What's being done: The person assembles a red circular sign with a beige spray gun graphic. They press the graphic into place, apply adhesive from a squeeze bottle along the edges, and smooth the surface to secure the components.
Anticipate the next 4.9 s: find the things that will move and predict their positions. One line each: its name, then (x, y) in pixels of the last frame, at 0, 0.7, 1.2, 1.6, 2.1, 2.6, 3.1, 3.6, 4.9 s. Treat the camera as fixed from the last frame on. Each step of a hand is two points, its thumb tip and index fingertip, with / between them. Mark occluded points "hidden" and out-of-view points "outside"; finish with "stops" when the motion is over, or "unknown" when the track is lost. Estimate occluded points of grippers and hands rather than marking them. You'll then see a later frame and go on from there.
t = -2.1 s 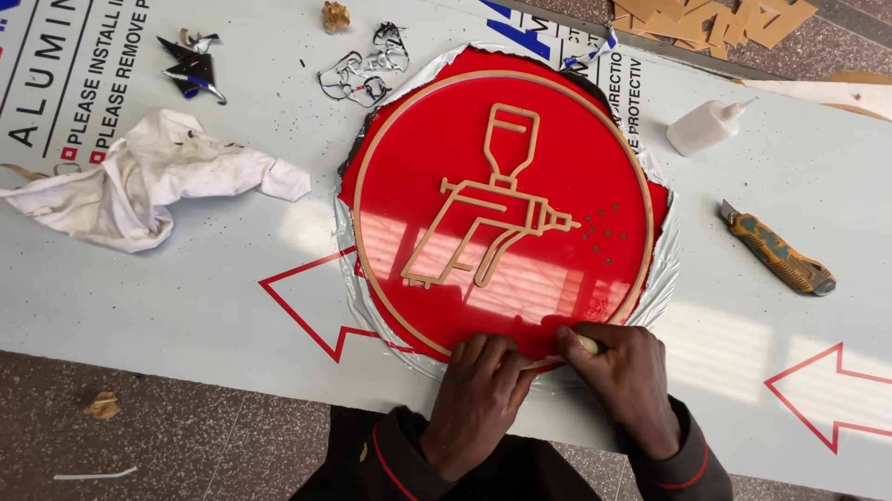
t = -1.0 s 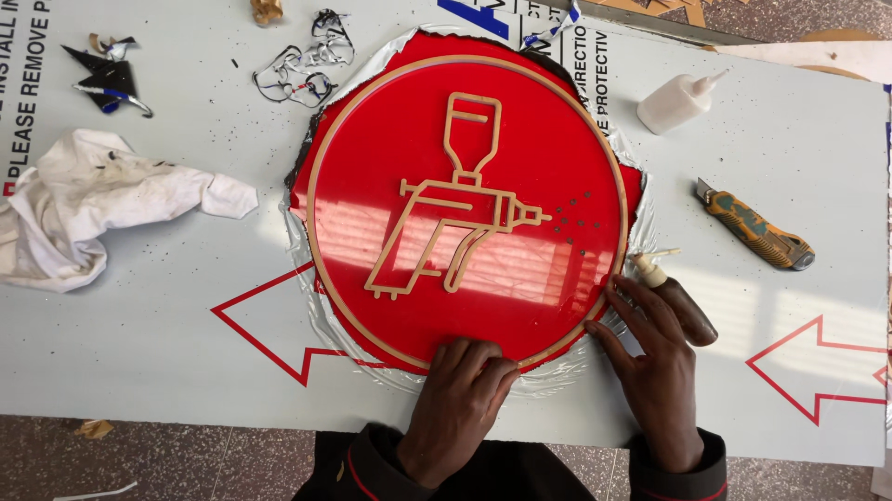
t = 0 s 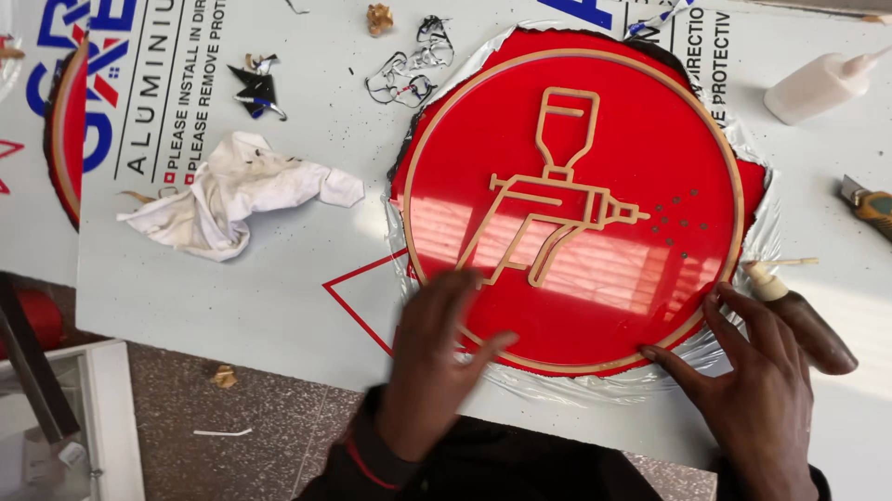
left hand: (515, 334)/(485, 276) (460, 320)/(417, 231) (460, 321)/(418, 229) stops
right hand: (656, 355)/(705, 302) (656, 358)/(702, 306) (656, 350)/(699, 301) (653, 346)/(713, 291) (651, 345)/(716, 287) (755, 280)/(772, 222) (773, 255)/(753, 207) (770, 233)/(749, 209) (751, 214)/(738, 158)

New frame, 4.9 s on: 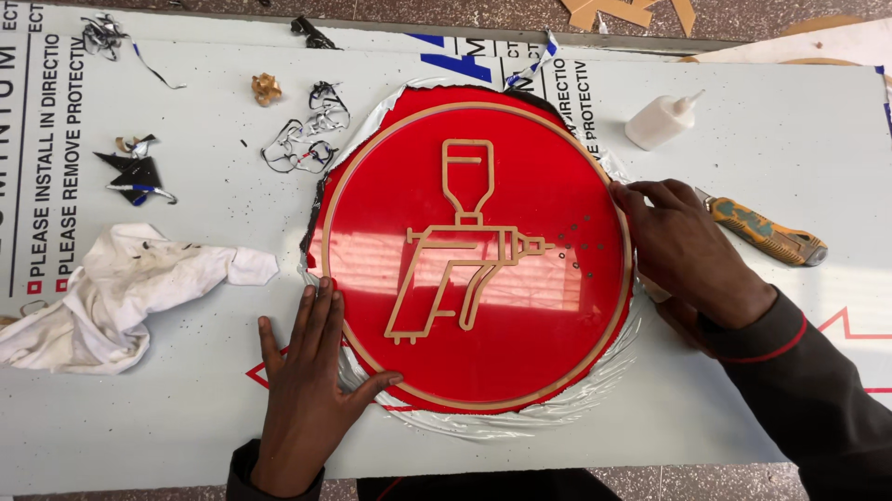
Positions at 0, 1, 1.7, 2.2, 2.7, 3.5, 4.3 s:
brown glue bottle with cream nozzle: (677, 315) (571, 354) (426, 343) (415, 341) (373, 273) (358, 212) (386, 159)
left hand: (400, 379)/(336, 292) (363, 359)/(338, 296) (350, 348)/(341, 294) (347, 350)/(339, 295) (376, 350)/(318, 288) (376, 355)/(334, 293) (373, 355)/(333, 294)
right hand: (634, 231)/(615, 185) (584, 361)/(556, 341) (366, 325)/(414, 363) (363, 316)/(397, 368) (308, 244)/(360, 290) (295, 177)/(348, 225) (343, 155)/(380, 160)

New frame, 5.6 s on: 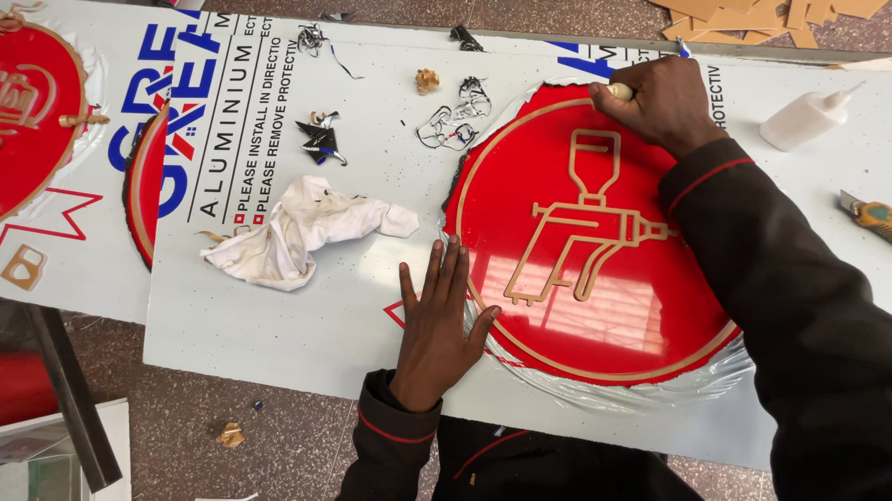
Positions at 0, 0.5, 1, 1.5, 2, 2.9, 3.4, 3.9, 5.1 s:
brown glue bottle with cream nozzle: (638, 97) (709, 112) (745, 142) (748, 164) stops
left hand: (497, 306)/(466, 248) (496, 306)/(465, 248) (497, 306)/(467, 248) (506, 314)/(463, 244) (508, 320)/(464, 254) (466, 269)/(468, 195) (465, 274)/(466, 179) (468, 273)/(467, 182) (462, 283)/(481, 180)
right hand: (594, 86)/(610, 93) (668, 91)/(722, 125) (722, 142)/(755, 133) (528, 168)/(508, 154) (492, 191)/(470, 178) (504, 195)/(471, 171) (505, 193)/(471, 175) (509, 187)/(476, 172) (520, 139)/(514, 127)

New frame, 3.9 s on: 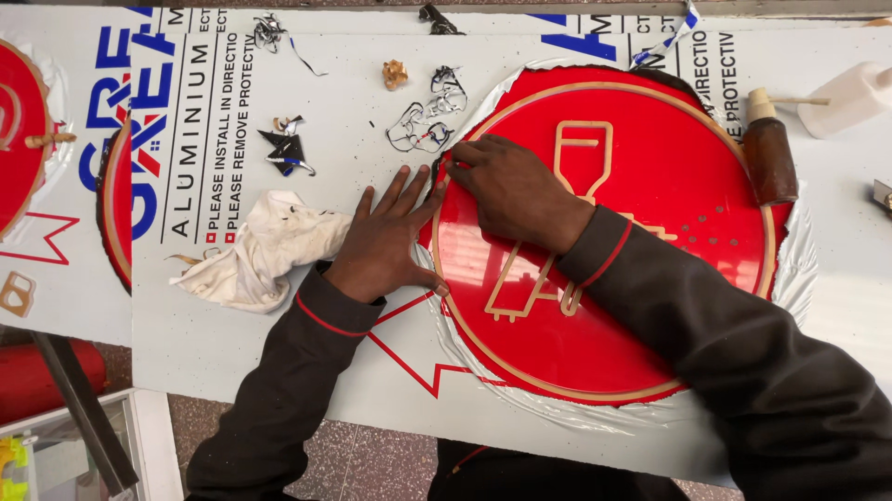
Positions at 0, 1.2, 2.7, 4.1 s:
left hand: (449, 289)/(444, 190) (447, 295)/(460, 185) (445, 294)/(467, 161) (451, 210)/(459, 172)
right hand: (489, 194)/(454, 177) (504, 133)/(497, 119) (538, 130)/(546, 84) (465, 345)/(494, 327)

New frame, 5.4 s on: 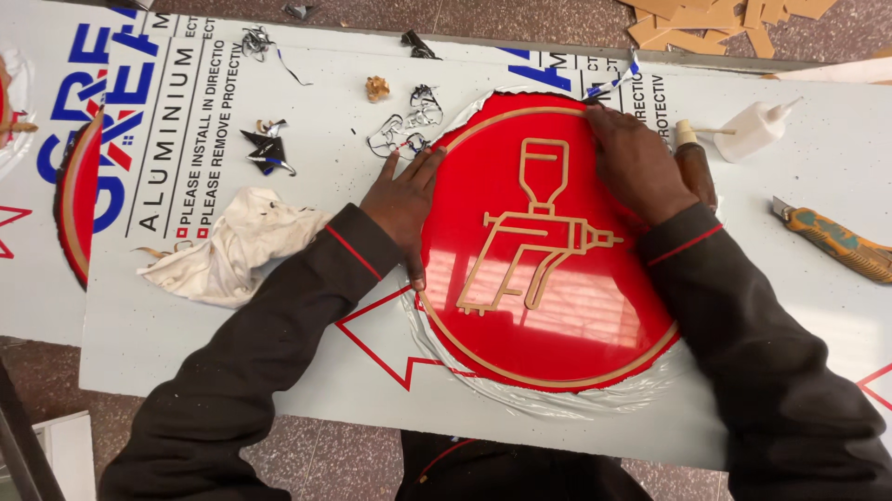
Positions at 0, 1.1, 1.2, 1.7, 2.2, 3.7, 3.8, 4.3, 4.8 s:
left hand: (423, 288)/(445, 174) (543, 111)/(536, 105) (542, 115)/(534, 105) (534, 118)/(522, 112) (537, 117)/(523, 112) (566, 212)/(553, 116) (564, 215)/(552, 116) (561, 213)/(550, 116) (601, 234)/(598, 127)
right hand: (606, 142)/(583, 112) (607, 158)/(586, 116) (607, 156)/(588, 114) (606, 100)/(605, 100) (596, 127)/(607, 137) (586, 114)/(600, 116) (590, 130)/(601, 121) (570, 231)/(610, 138) (621, 217)/(620, 126)

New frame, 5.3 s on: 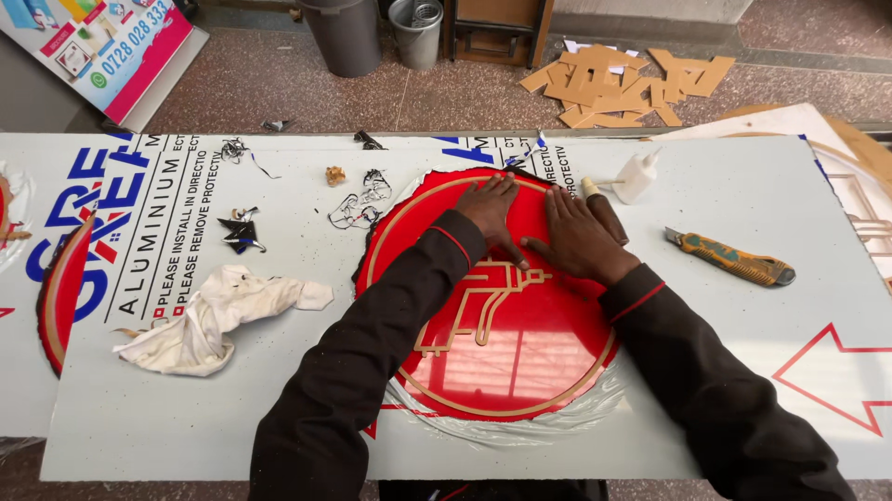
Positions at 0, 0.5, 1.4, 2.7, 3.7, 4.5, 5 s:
left hand: (532, 269)/(518, 184) (537, 261)/(520, 183) (550, 213)/(568, 187) (612, 324)/(599, 237) (540, 412)/(526, 408) (540, 409)/(523, 411) (515, 414)/(501, 415)
right hand: (518, 241)/(548, 195) (533, 229)/(559, 199) (575, 245)/(571, 213) (624, 280)/(604, 248) (586, 256)/(583, 235) (593, 256)/(585, 232) (594, 259)/(591, 233)

